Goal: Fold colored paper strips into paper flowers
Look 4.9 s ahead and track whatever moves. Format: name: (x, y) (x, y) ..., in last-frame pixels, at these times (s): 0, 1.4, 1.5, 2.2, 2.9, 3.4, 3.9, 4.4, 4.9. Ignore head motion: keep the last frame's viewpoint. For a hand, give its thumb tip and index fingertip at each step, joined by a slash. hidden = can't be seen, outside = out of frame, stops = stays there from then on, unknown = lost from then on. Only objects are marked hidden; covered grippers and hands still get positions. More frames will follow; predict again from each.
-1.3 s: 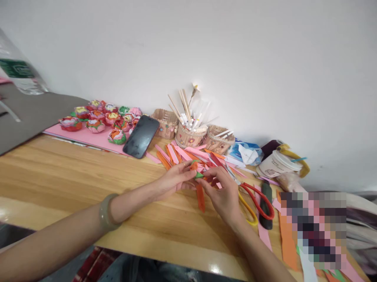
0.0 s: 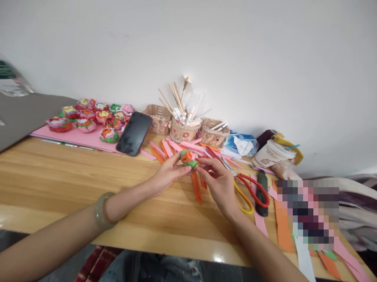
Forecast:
right hand: (197, 167)/(195, 160) (197, 169)/(195, 173) (198, 170)/(194, 172) (199, 167)/(192, 171) (196, 168)/(194, 173) (196, 167)/(193, 170) (194, 173)/(195, 173) (195, 172)/(193, 174) (191, 177)/(195, 179)

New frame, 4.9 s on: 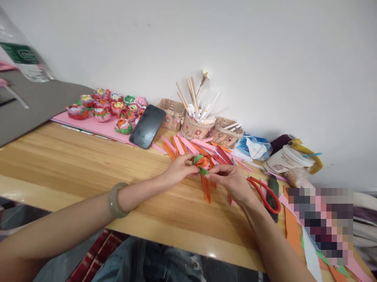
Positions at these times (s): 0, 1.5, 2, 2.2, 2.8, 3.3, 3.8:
pink, orange and green paper flower: (202, 164) (203, 163) (202, 161) (203, 160) (209, 169) (206, 163) (210, 162)
left hand: (201, 171)/(204, 159) (206, 168)/(205, 160) (202, 166)/(203, 159) (202, 166)/(202, 158) (204, 180)/(208, 158) (203, 171)/(206, 157) (203, 161)/(203, 157)
right hand: (205, 176)/(207, 178) (217, 166)/(210, 162) (212, 171)/(206, 161) (214, 168)/(212, 159) (208, 177)/(220, 163) (214, 181)/(224, 168) (214, 169)/(214, 172)

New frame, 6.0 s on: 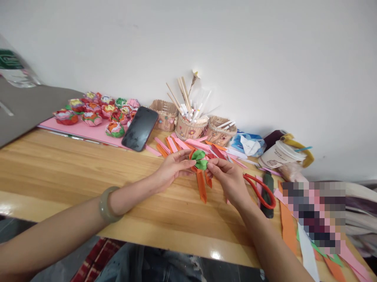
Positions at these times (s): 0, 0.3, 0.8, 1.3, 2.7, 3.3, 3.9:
left hand: (196, 162)/(196, 154) (196, 161)/(195, 153) (197, 162)/(195, 153) (198, 165)/(196, 154) (200, 167)/(198, 156) (198, 164)/(196, 155) (200, 172)/(194, 158)
right hand: (206, 163)/(205, 169) (207, 163)/(205, 169) (205, 166)/(204, 166) (204, 171)/(205, 174) (202, 173)/(209, 177) (203, 169)/(206, 172) (204, 163)/(205, 166)

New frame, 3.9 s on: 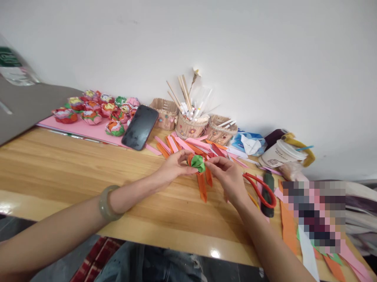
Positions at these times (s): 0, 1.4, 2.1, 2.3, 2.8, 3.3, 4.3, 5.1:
left hand: (200, 171)/(195, 157) (200, 176)/(193, 158) (196, 165)/(197, 155) (195, 166)/(197, 156) (197, 160)/(191, 153) (201, 164)/(200, 153) stops
right hand: (205, 162)/(205, 165) (207, 169)/(205, 169) (206, 169)/(207, 158) (205, 169)/(205, 156) (206, 167)/(206, 170) (205, 166)/(206, 167) (205, 170)/(200, 169) (202, 169)/(201, 166)

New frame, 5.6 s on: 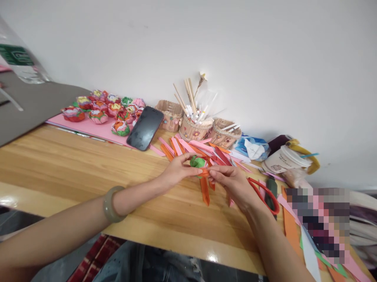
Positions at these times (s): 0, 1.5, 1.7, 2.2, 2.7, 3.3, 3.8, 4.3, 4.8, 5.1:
pink, orange and green paper flower: (199, 164) (199, 166) (199, 167) (196, 163) (197, 158) (204, 162) stops
left hand: (204, 172)/(202, 158) (205, 176)/(203, 158) (205, 177)/(204, 160) (201, 165)/(199, 156) (197, 160)/(197, 154) (201, 160)/(205, 151) (206, 171)/(205, 151) (207, 171)/(206, 147) (206, 174)/(208, 148) (207, 175)/(209, 148)
right hand: (208, 172)/(204, 173) (202, 177)/(207, 180) (199, 179)/(207, 182) (210, 166)/(208, 164) (209, 174)/(204, 157) (209, 170)/(209, 165) (211, 170)/(210, 166) (212, 170)/(213, 169) stops

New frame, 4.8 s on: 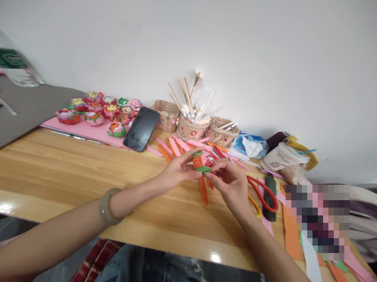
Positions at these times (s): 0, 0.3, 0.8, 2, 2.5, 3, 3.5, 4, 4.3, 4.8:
right hand: (206, 173)/(211, 173) (208, 172)/(210, 170) (205, 173)/(209, 173) (208, 167)/(204, 172) (207, 169)/(203, 170) (209, 165)/(206, 175) (202, 169)/(204, 174) (204, 168)/(204, 173) (204, 172)/(205, 175) (203, 175)/(204, 177)

